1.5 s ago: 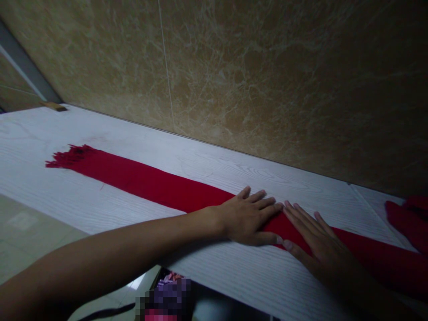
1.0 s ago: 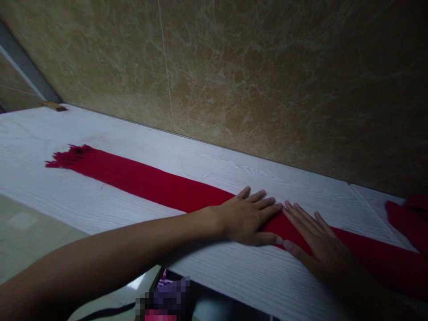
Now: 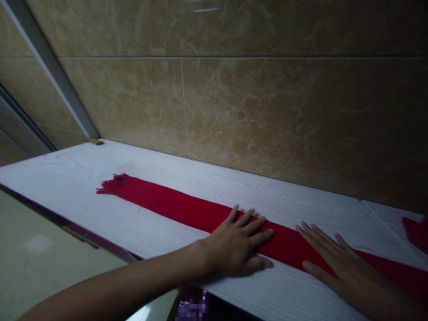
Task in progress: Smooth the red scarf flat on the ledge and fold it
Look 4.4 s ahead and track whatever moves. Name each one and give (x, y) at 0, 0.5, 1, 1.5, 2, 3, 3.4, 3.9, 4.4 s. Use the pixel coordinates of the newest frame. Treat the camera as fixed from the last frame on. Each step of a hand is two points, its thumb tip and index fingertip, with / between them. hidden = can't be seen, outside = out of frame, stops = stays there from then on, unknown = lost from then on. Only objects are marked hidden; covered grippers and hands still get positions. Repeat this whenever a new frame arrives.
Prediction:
left hand: (272, 268)/(272, 230) (99, 180)/(107, 173) (158, 189)/(168, 183) (115, 193)/(124, 192) (119, 195)/(127, 193) stops
right hand: (303, 265)/(295, 231) (302, 266)/(295, 230) (252, 237)/(249, 209) (231, 242)/(226, 216) stops

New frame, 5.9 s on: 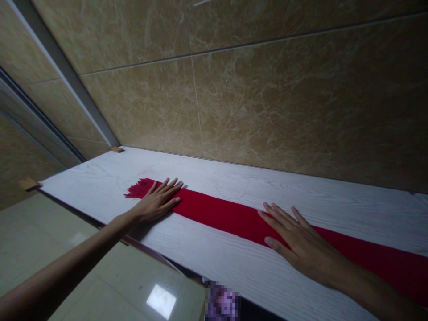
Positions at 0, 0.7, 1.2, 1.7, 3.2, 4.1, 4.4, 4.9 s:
long red fringed scarf: (281, 234) (281, 234) (281, 234) (281, 234) (281, 234) (296, 243) stops
left hand: (181, 200)/(183, 184) (178, 200)/(180, 184) (201, 199)/(204, 183) (280, 205)/(275, 183) (297, 225)/(299, 207) (291, 223)/(289, 220) stops
right hand: (264, 241)/(256, 214) (264, 241)/(256, 214) (261, 237)/(253, 209) (255, 246)/(252, 212) (311, 255)/(298, 223) stops

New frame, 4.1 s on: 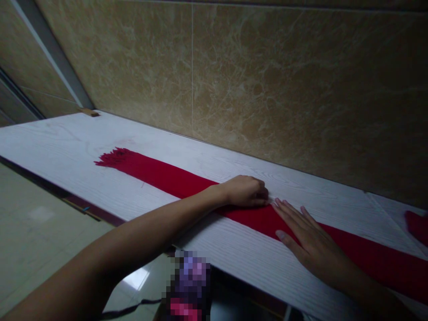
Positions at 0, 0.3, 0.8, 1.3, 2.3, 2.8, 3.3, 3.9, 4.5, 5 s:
left hand: (267, 204)/(264, 203) (266, 204)/(265, 203) (265, 204)/(265, 204) (265, 204)/(265, 204) (265, 205)/(265, 204) (270, 204)/(274, 198) (270, 204)/(270, 188) (268, 203)/(273, 191) (269, 205)/(267, 204) (268, 205)/(266, 205)
right hand: (276, 232)/(271, 204) (276, 232)/(270, 204) (276, 232)/(271, 204) (276, 231)/(270, 204) (281, 232)/(275, 205) (290, 232)/(283, 205) (293, 233)/(286, 206) (292, 235)/(286, 206) (295, 234)/(288, 205) (293, 234)/(285, 208)

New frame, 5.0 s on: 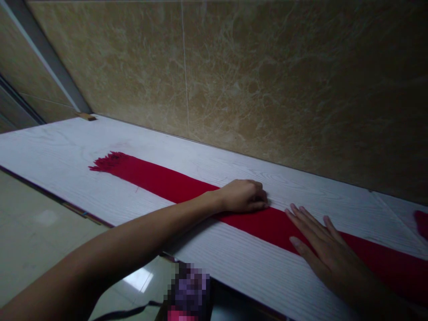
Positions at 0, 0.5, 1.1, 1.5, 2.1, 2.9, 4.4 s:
right hand: (293, 238)/(285, 210) (294, 233)/(285, 209) (290, 237)/(285, 208) (291, 240)/(285, 210) (291, 239)/(284, 210) (286, 235)/(278, 207) (276, 232)/(269, 207)

